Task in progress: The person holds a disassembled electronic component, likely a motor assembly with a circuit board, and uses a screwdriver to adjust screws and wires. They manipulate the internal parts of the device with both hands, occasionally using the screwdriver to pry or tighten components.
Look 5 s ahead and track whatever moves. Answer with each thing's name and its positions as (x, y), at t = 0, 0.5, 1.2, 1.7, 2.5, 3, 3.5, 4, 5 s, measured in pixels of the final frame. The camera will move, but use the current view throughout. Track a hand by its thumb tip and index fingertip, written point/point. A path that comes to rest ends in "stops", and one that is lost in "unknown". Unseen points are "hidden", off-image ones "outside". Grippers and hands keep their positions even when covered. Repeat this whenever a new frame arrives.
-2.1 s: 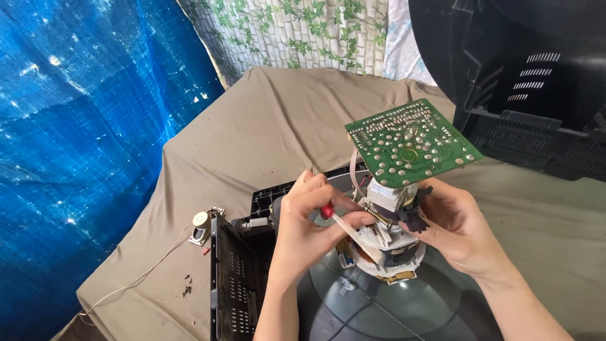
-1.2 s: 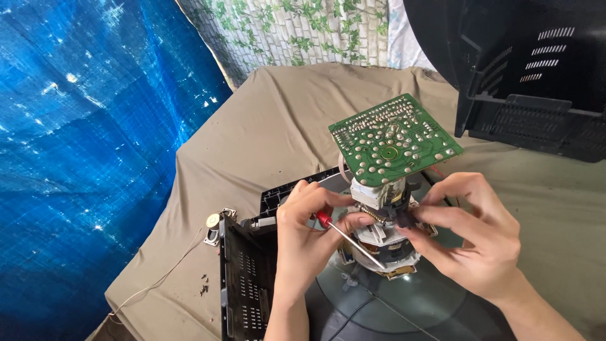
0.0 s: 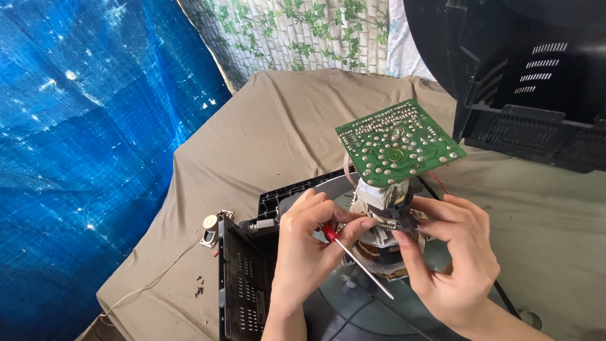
red-handled screwdriver: (343, 247) (340, 280) (395, 306) (422, 289) (458, 265) (466, 263) (473, 262) (469, 262) hidden
left hand: (373, 226)/(350, 232) (375, 260)/(381, 240) (358, 293)/(372, 287) (337, 214)/(332, 190) (392, 238)/(384, 167) (387, 231)/(372, 181) (372, 236)/(361, 188) (376, 239)/(365, 187) (387, 244)/(376, 191)
right hand: (397, 231)/(416, 226) (391, 241)/(413, 207) (405, 316)/(421, 267) (447, 280)/(434, 274) (413, 243)/(421, 228) (431, 235)/(433, 223) (426, 247)/(432, 249) (426, 246)/(445, 254) (427, 252)/(443, 261)

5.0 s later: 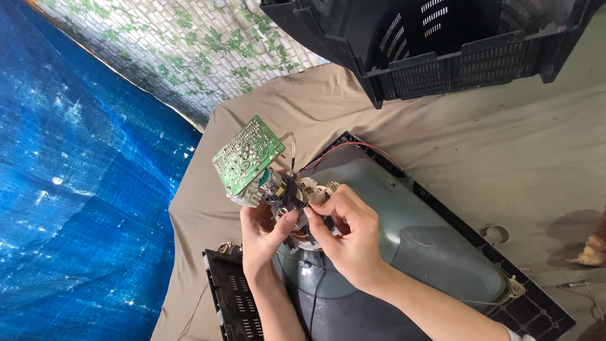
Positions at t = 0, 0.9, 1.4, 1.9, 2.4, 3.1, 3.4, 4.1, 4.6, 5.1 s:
red-handled screwdriver: hidden (342, 197) (340, 197) (337, 192) (342, 189) (341, 188) (337, 187) (337, 187) (344, 186) (348, 229)
left hand: (295, 218)/(278, 181) (299, 215)/(277, 175) (294, 215)/(278, 185) (300, 216)/(281, 187) (301, 213)/(284, 187) (304, 216)/(289, 191) (306, 210)/(291, 203) (302, 210)/(289, 194) (305, 201)/(295, 210) (299, 209)/(288, 193)
right hand: (308, 215)/(316, 218) (302, 211)/(305, 192) (307, 213)/(305, 198) (302, 204)/(299, 179) (303, 206)/(304, 179) (302, 210)/(303, 180) (300, 206)/(300, 180) (298, 205)/(298, 179) (304, 205)/(304, 175) (357, 234)/(344, 202)

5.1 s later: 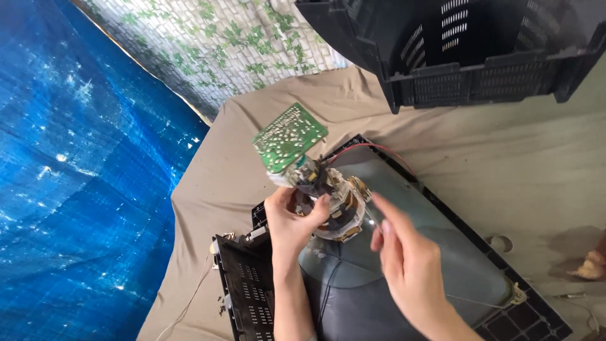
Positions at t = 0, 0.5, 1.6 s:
red-handled screwdriver: (377, 224) (343, 223) (356, 218)
left hand: (324, 203)/(314, 187) (311, 206)/(301, 177) (323, 203)/(314, 184)
right hand: (384, 230)/(375, 198) (354, 248)/(342, 221) (357, 233)/(347, 240)

